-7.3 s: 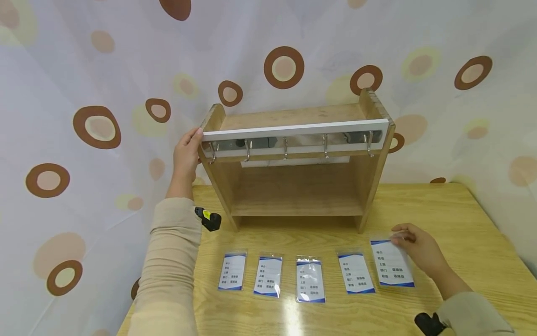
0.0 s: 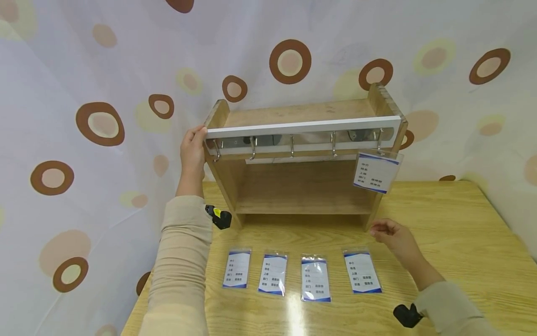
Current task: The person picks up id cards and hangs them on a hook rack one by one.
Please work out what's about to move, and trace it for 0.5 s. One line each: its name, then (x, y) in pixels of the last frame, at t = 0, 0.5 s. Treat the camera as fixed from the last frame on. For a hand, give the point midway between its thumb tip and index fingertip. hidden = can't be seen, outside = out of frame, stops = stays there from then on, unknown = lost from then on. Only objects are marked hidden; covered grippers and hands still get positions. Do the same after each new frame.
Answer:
right hand: (373, 225) (368, 238)

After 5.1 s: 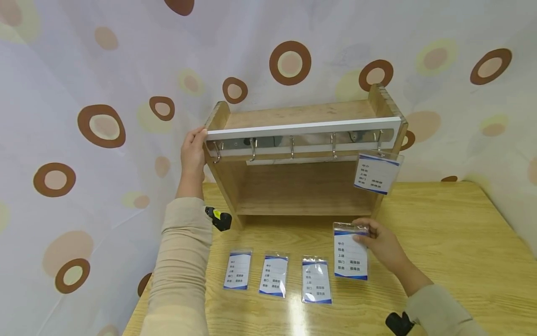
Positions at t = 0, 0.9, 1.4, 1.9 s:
blue and white ID card in clear sleeve: (351, 252) (344, 218) (343, 202) (339, 191)
right hand: (355, 228) (351, 195) (351, 180) (347, 169)

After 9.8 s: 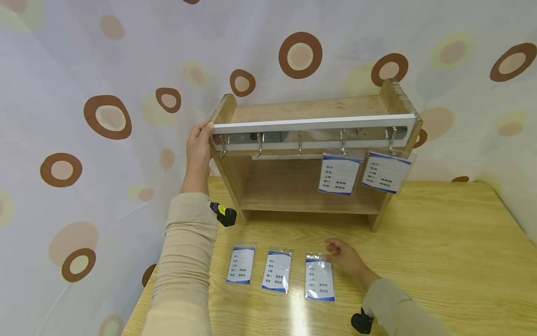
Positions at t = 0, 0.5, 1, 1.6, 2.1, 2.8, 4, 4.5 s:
right hand: (328, 246) (326, 255) (325, 260) (325, 259) (327, 260) (324, 259) (323, 250) (322, 243)

